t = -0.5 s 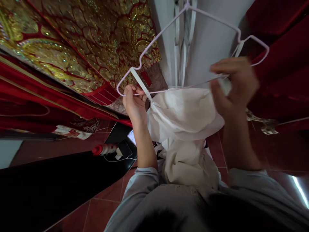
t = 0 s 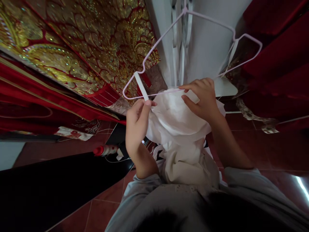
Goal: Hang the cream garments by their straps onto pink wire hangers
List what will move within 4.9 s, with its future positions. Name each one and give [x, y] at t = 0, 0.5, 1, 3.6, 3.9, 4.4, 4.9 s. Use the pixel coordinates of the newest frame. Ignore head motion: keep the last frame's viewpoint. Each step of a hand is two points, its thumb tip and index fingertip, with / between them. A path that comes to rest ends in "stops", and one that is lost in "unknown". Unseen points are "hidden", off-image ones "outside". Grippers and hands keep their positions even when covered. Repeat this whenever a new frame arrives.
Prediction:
left hand: [153, 98]/[157, 106] [126, 94]/[123, 90] [130, 88]/[133, 93] [136, 88]/[130, 97] [137, 90]/[130, 96] [134, 85]/[130, 95] [136, 85]/[131, 95]
right hand: [183, 96]/[178, 90] [181, 98]/[176, 92] [234, 77]/[241, 72] unknown

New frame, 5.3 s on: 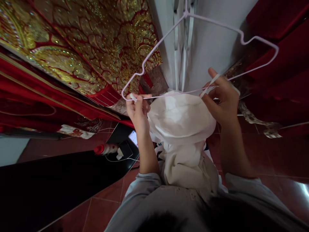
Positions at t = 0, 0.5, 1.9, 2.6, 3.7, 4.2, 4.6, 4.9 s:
pink wire hanger: [194, 58] [186, 61] [185, 60] [187, 63] [180, 63] stops
left hand: [136, 91]/[135, 98] [121, 99]/[108, 89] [136, 92]/[140, 95] [148, 100]/[147, 99] [143, 104]/[131, 95] [151, 101]/[154, 100] [155, 101]/[153, 100] [154, 100]/[151, 100]
right hand: [199, 97]/[204, 72] [194, 98]/[201, 77] [221, 74]/[240, 49] [183, 103]/[178, 96] [177, 104]/[172, 97] [221, 106]/[245, 88] [214, 101]/[222, 91] [215, 96]/[218, 98]

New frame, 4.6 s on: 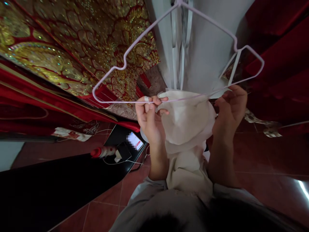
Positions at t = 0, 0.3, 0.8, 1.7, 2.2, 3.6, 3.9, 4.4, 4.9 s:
pink wire hanger: [180, 61] [179, 59] [176, 61] [178, 60] [181, 64] [184, 63] [184, 60] [182, 60] [186, 59]
cream strappy garment: [186, 139] [186, 139] [186, 139] [181, 140] [179, 140] [182, 141] [185, 140] [191, 138] [186, 137]
left hand: [152, 103]/[151, 101] [151, 101]/[148, 101] [153, 99]/[147, 100] [129, 106]/[122, 101] [108, 104]/[108, 107] [127, 88]/[124, 85] [135, 92]/[136, 93] [136, 91]/[135, 94] [139, 91]/[136, 93]
right hand: [215, 102]/[224, 91] [216, 96]/[219, 99] [240, 68]/[270, 27] [197, 101]/[194, 92] [195, 107]/[200, 96] [189, 103]/[203, 89] [220, 86]/[246, 65] [214, 78]/[232, 58] [196, 96]/[192, 85]

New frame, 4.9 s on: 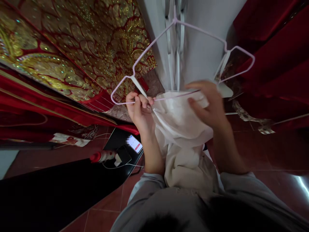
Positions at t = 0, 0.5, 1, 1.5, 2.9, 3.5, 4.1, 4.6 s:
pink wire hanger: [181, 64] [177, 66] [176, 65] [173, 65] [177, 66] [177, 66] [182, 65] [185, 63]
cream strappy garment: [184, 137] [181, 137] [179, 136] [175, 137] [179, 139] [182, 141] [178, 138] [177, 137]
left hand: [138, 95]/[136, 96] [152, 107]/[156, 106] [98, 102]/[101, 79] [120, 95]/[129, 94] [134, 93]/[142, 101] [139, 94]/[144, 101] [119, 98]/[114, 95] [128, 88]/[130, 97]
right hand: [192, 97]/[187, 88] [177, 104]/[173, 98] [176, 106]/[172, 98] [174, 106]/[170, 97] [216, 75]/[231, 47] [186, 101]/[184, 89] [180, 105]/[180, 95] [187, 101]/[185, 94]

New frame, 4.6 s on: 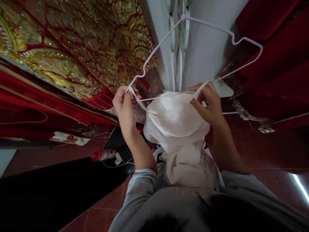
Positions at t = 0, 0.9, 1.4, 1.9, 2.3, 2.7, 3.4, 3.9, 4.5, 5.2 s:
pink wire hanger: [189, 61] [186, 61] [184, 61] [186, 63] [185, 61] [185, 63] [182, 62] [181, 64] [187, 61] [186, 62]
cream strappy garment: [180, 135] [188, 133] [188, 130] [188, 135] [185, 134] [187, 135] [182, 135] [183, 137] [183, 130] [185, 135]
left hand: [131, 86]/[133, 95] [127, 92]/[138, 98] [130, 93]/[137, 100] [132, 94]/[139, 101] [137, 96]/[140, 99] [150, 104]/[154, 109] [120, 92]/[137, 99] [130, 92]/[136, 106] [135, 94]/[140, 105] [133, 95]/[139, 101]
right hand: [190, 99]/[188, 92] [261, 63]/[271, 44] [258, 57]/[270, 44] [223, 67]/[239, 42] [181, 99]/[178, 95] [183, 98]/[180, 95] [181, 101]/[177, 95] [216, 79]/[214, 77] [211, 79]/[195, 65] [185, 100]/[188, 83]

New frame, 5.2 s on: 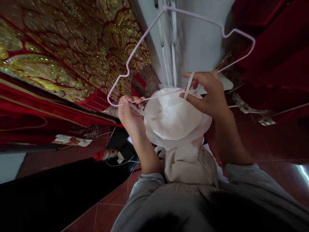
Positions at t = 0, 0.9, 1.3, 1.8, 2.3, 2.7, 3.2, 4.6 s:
pink wire hanger: [176, 57] [180, 55] [177, 53] [173, 57] [177, 55] [185, 51] [185, 51] [177, 56]
cream strappy garment: [180, 133] [176, 131] [178, 131] [185, 127] [184, 130] [181, 130] [180, 131] [176, 132]
left hand: [124, 95]/[131, 101] [112, 82]/[120, 85] [120, 90]/[135, 95] [118, 87]/[130, 97] [128, 89]/[134, 100] [139, 93]/[144, 104] [138, 96]/[142, 98] [114, 91]/[135, 107]
right hand: [178, 97]/[181, 79] [183, 97]/[184, 77] [190, 94]/[199, 67] [217, 61]/[232, 45] [224, 64]/[240, 34] [176, 87]/[176, 85] [175, 90]/[175, 94] [172, 94]/[173, 96]

